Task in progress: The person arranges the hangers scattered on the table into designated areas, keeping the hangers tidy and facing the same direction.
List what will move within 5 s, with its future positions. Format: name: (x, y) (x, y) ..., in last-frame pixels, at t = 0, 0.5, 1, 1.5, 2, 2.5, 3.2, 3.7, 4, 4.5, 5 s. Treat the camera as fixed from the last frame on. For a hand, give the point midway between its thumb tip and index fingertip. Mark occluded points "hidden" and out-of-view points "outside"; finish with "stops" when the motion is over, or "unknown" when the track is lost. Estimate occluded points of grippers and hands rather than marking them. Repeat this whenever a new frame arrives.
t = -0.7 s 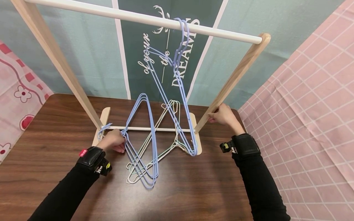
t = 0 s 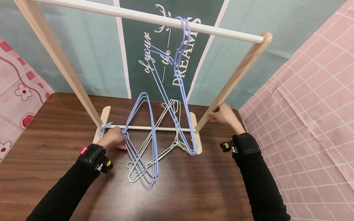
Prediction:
left hand: (124, 141) (125, 140) (128, 135) (130, 132) (133, 130) (133, 129) (136, 130) (137, 129) (138, 129) (140, 128) (142, 127)

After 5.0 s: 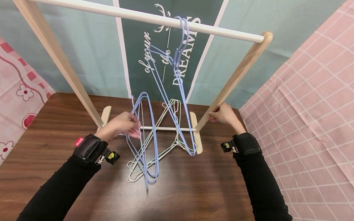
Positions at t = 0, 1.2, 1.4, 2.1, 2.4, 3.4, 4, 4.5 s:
blue wire hanger: (142, 138) (137, 129) (135, 125) (132, 120) (133, 115) (145, 99) (150, 93) (156, 88)
left hand: (142, 127) (138, 120) (136, 118) (132, 112) (135, 106) (150, 92) (156, 85) (163, 79)

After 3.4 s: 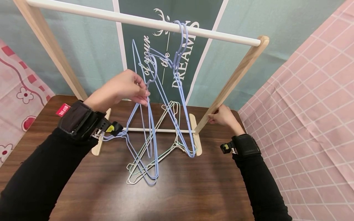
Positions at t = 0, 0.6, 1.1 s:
blue wire hanger: (145, 101) (150, 95) (156, 90)
left hand: (150, 94) (156, 87) (163, 82)

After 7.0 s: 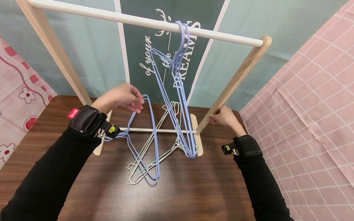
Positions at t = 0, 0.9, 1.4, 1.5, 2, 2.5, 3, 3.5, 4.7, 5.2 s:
left hand: (145, 103) (136, 120) (133, 126) (131, 128) (128, 137) (130, 142) (131, 143) (131, 144) (130, 141) (130, 138)

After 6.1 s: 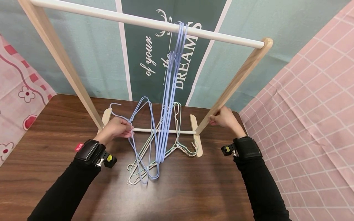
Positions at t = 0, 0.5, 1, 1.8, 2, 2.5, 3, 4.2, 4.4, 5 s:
blue wire hanger: (142, 138) (140, 138) (142, 137) (140, 138) (140, 138) (139, 137) (136, 131) (136, 115) (136, 113) (141, 106)
left hand: (135, 130) (138, 128) (138, 129) (140, 127) (141, 126) (142, 125) (139, 120) (138, 103) (139, 102) (144, 98)

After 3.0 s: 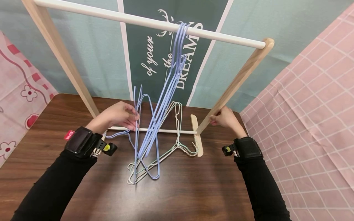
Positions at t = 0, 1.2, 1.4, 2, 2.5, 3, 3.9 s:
blue wire hanger: (137, 131) (137, 114) (137, 112) (142, 105) (143, 100) (149, 93) (160, 87)
left hand: (140, 119) (139, 102) (141, 101) (145, 98) (148, 94) (155, 88) (167, 76)

